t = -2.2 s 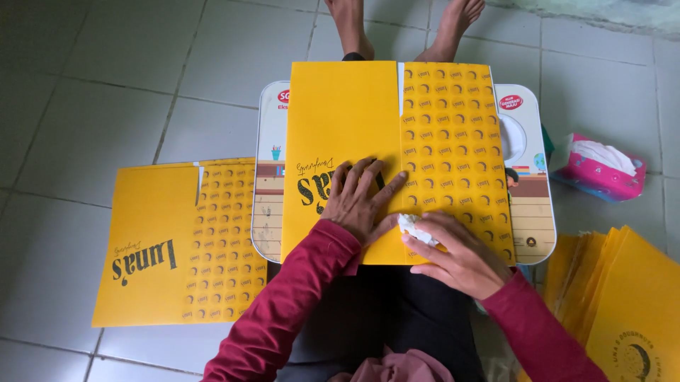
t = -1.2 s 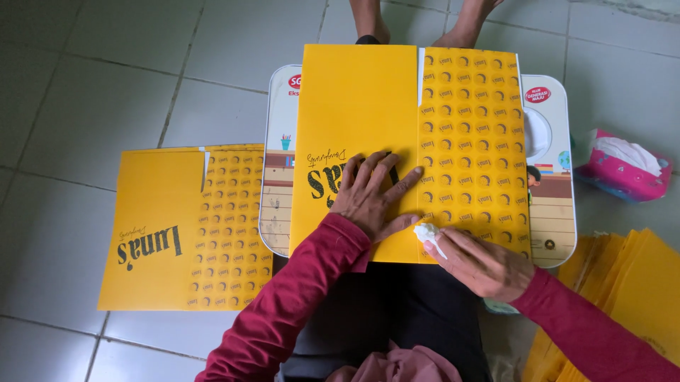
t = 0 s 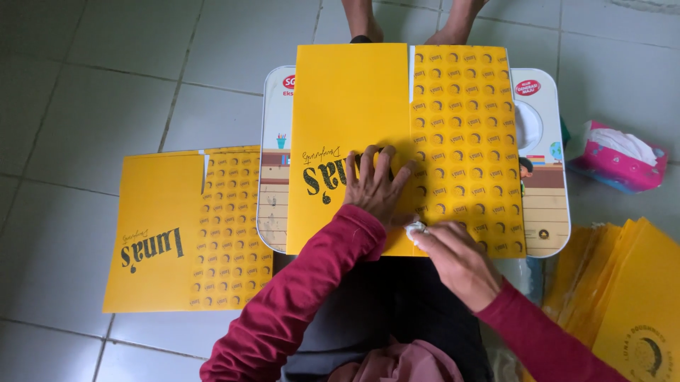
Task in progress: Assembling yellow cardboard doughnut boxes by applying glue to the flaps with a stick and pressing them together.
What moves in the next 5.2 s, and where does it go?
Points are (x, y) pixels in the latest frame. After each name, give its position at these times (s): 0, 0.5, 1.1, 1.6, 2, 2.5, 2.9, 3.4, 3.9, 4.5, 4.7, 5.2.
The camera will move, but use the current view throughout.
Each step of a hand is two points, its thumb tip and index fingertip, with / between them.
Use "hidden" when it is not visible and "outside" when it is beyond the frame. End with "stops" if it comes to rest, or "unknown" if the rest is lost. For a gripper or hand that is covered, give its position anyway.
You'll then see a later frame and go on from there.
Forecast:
flat yellow doughnut box: (405, 147) (399, 137) (394, 133) (390, 134) (390, 136) (390, 134) (390, 135) (388, 135) (390, 138) (396, 138) stops
crumpled white tissue: (415, 229) (414, 212) (406, 211) (404, 217) (404, 204) (403, 183) (401, 145) (399, 137) (400, 138) (439, 223) (444, 228) hidden
left hand: (403, 216)/(406, 167) (401, 199)/(399, 155) (399, 192)/(396, 155) (398, 181)/(393, 156) (394, 186)/(389, 156) (398, 184)/(399, 144) (394, 189)/(393, 138) (391, 193)/(381, 132) (395, 192)/(384, 132) (403, 247)/(411, 207) (401, 246)/(408, 216) (400, 241)/(409, 225)
right hand: (423, 242)/(406, 229) (419, 220)/(408, 216) (417, 218)/(402, 222) (417, 221)/(400, 227) (414, 207)/(402, 211) (418, 187)/(404, 187) (414, 151)/(401, 150) (407, 141)/(398, 142) (404, 140)/(400, 153) (430, 242)/(442, 227) (441, 237)/(428, 233) (445, 237)/(426, 232)

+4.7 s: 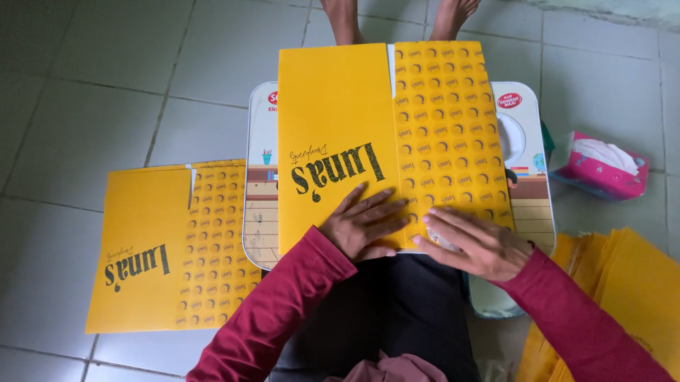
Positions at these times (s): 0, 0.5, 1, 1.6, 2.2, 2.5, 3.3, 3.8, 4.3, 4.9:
crumpled white tissue: (440, 236) hidden hidden (435, 225) (402, 225) (398, 217) (409, 239) (405, 228) (403, 229) (404, 213)
left hand: (398, 254)/(404, 224) (397, 250)/(405, 233) (395, 245)/(410, 228) (394, 240)/(404, 242) (393, 242)/(403, 244) (394, 241)/(401, 242) (396, 244)/(389, 223) (392, 236)/(388, 217) stops
right hand: (437, 245)/(424, 241) (441, 245)/(422, 240) (441, 247)/(421, 238) (445, 231)/(425, 220) (410, 230)/(404, 230) (412, 220)/(397, 222) (420, 235)/(405, 216) (415, 224)/(400, 205) (413, 229)/(399, 211) (414, 215)/(400, 202)

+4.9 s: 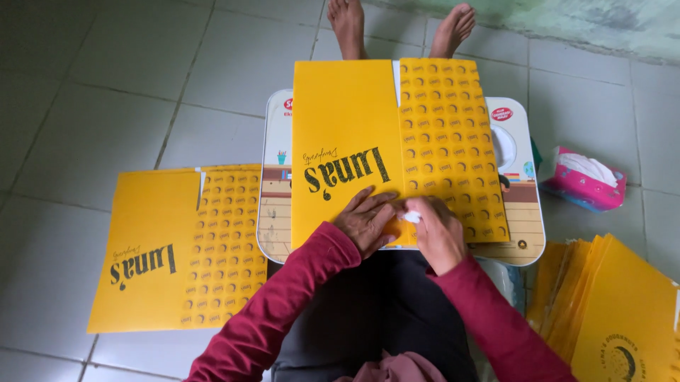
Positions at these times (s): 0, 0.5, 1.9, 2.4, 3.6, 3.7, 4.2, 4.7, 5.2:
crumpled white tissue: (410, 216) (409, 215) (405, 186) (396, 135) (397, 146) (395, 129) (397, 178) (403, 196) (437, 241)
left hand: (397, 239)/(392, 219) (394, 238)/(391, 216) (393, 239)/(405, 211) (394, 235)/(407, 214) (390, 234)/(400, 224) (391, 235)/(398, 224) (389, 232)/(388, 201) stops
right hand: (420, 219)/(407, 205) (418, 218)/(407, 205) (413, 186)/(404, 180) (406, 135)/(398, 127) (403, 147)/(395, 139) (404, 129)/(393, 119) (411, 178)/(398, 171) (413, 195)/(400, 191) (445, 246)/(440, 229)

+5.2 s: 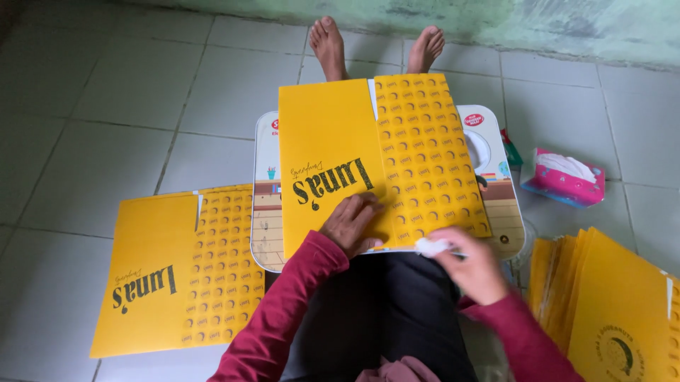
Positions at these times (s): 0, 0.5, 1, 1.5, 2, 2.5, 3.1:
flat yellow doughnut box: (375, 162) (381, 167) (383, 163) (376, 173) (283, 188) (174, 270) (211, 264)
crumpled white tissue: (430, 247) (489, 156) (478, 158) stops
left hand: (384, 243)/(380, 210) (344, 234)/(321, 202) (326, 231)/(296, 201) (289, 227)/(278, 200) (140, 292)/(115, 277) (71, 320)/(56, 313) (143, 289)/(121, 283)
right hand: (440, 251)/(433, 235) (499, 158)/(496, 149) (512, 170)/(505, 155) (484, 221)/(490, 211) (418, 245)/(417, 221) (265, 328)/(270, 302) (285, 319)/(284, 286)

